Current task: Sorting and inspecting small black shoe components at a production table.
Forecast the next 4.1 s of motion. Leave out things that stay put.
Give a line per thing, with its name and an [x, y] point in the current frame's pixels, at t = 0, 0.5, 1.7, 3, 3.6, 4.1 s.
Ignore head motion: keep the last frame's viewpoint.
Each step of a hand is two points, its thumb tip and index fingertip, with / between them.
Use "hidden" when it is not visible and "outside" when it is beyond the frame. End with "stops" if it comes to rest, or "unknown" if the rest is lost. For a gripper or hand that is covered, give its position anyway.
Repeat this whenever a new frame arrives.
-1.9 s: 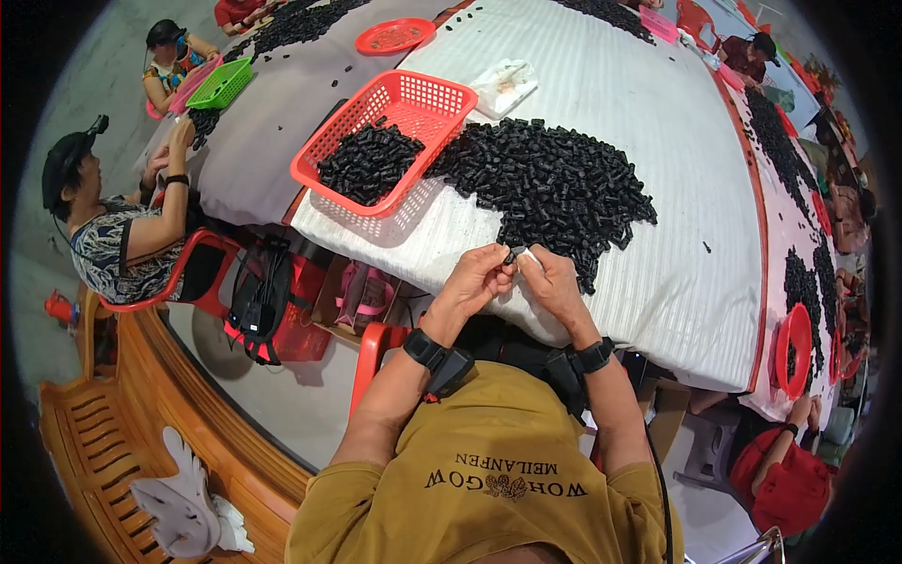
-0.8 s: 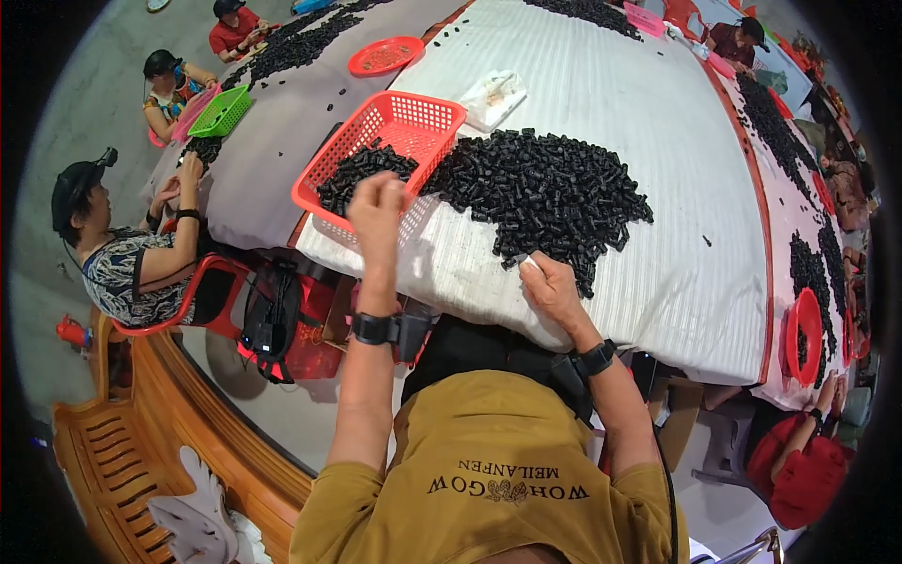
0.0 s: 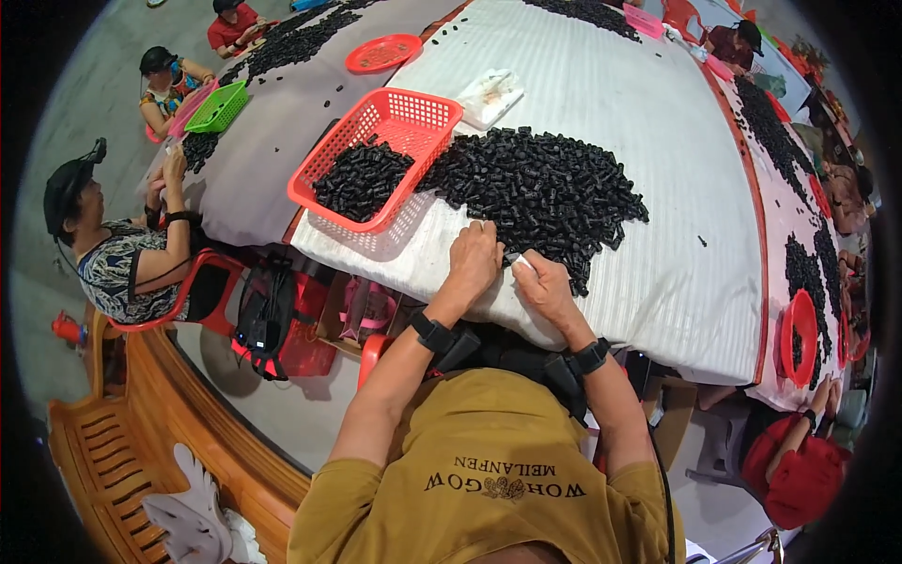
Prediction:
small black shoe component: hidden [492, 249] [500, 263] stops
left hand: [497, 243]/[490, 238] [485, 242]/[492, 252] [492, 255]/[505, 263] stops

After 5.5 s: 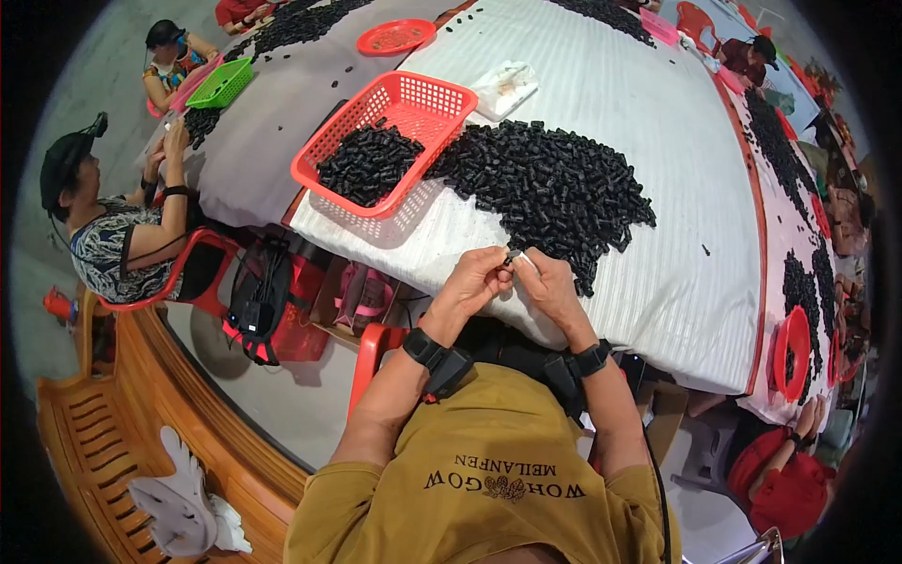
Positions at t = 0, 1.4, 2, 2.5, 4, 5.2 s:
small white scraping tool: [523, 257] [523, 256] [533, 254] [543, 251] [539, 251] [526, 257]
left hand: [504, 249]/[511, 258] [503, 249]/[509, 258] [507, 252]/[512, 262] [506, 254]/[515, 258] [509, 250]/[508, 238] [494, 244]/[505, 253]

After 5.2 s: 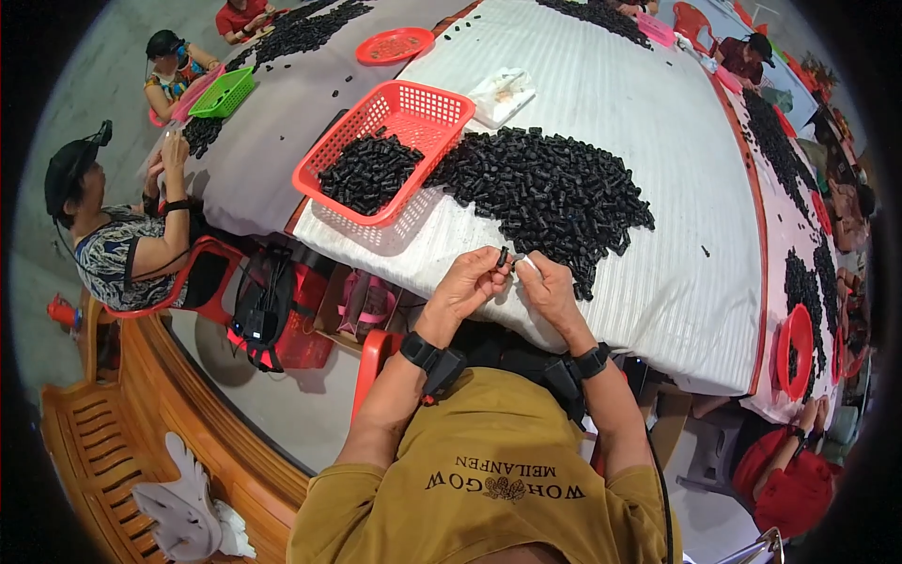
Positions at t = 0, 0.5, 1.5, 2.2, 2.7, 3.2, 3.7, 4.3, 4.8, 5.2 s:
small black shoe component: [502, 257] [506, 261] [512, 272] [504, 260] stops

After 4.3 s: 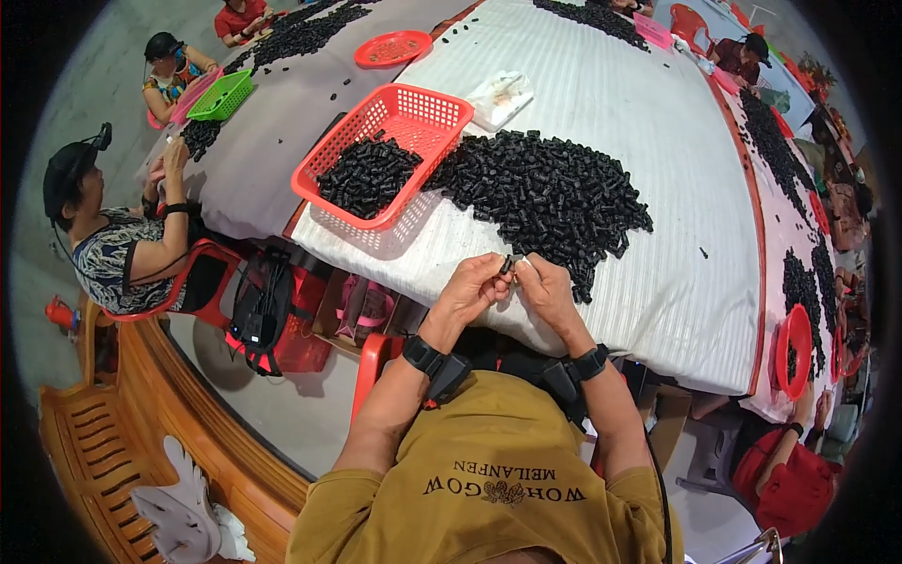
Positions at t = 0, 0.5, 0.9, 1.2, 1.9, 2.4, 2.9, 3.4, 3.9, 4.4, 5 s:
small black shoe component: [506, 264] [506, 264] [508, 266] [505, 264] [507, 266] [507, 266] [510, 266] [509, 265] [508, 266] [507, 266] [471, 231]
left hand: [500, 257]/[507, 268] [499, 257]/[505, 267] [501, 259]/[506, 270] [500, 257]/[507, 268] [501, 259]/[508, 267] [500, 259]/[508, 268] [502, 258]/[507, 268] [500, 257]/[504, 266] [501, 258]/[505, 267] [501, 257]/[505, 267] [463, 222]/[466, 233]

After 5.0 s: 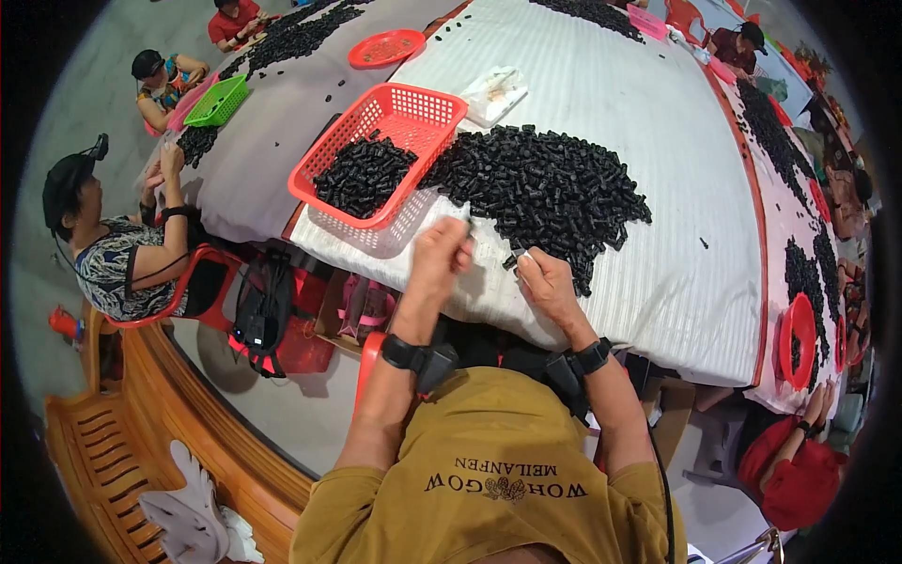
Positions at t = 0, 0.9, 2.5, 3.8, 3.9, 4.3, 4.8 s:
left hand: [459, 219]/[463, 229] [479, 219]/[478, 211] [505, 258]/[512, 262] stops

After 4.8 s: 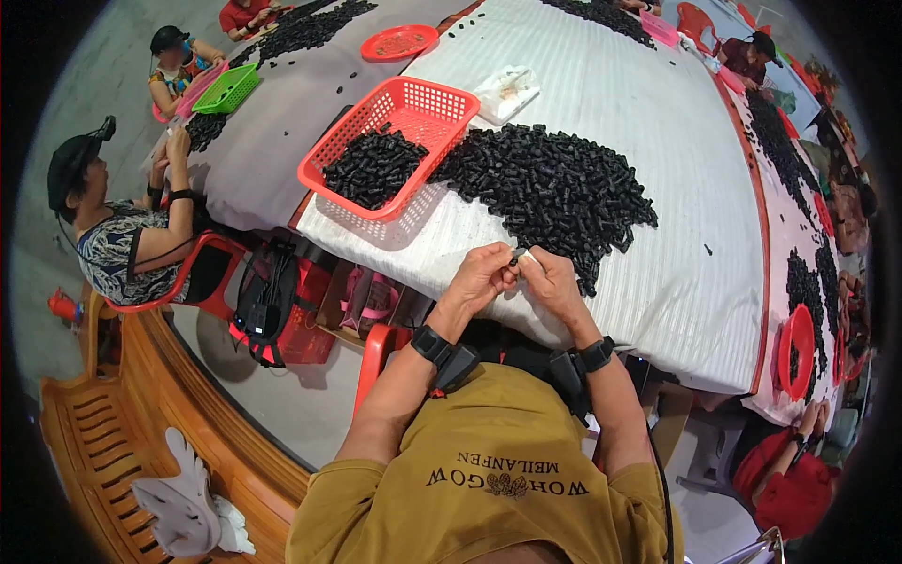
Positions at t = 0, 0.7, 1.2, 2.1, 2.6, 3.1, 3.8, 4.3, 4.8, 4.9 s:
left hand: [509, 248]/[513, 260] [505, 248]/[510, 259] [505, 247]/[511, 257] [506, 248]/[512, 259] [504, 246]/[512, 256] [506, 248]/[512, 257] [507, 248]/[513, 257] [506, 247]/[512, 257] [388, 157]/[392, 159] [405, 166]/[408, 168]

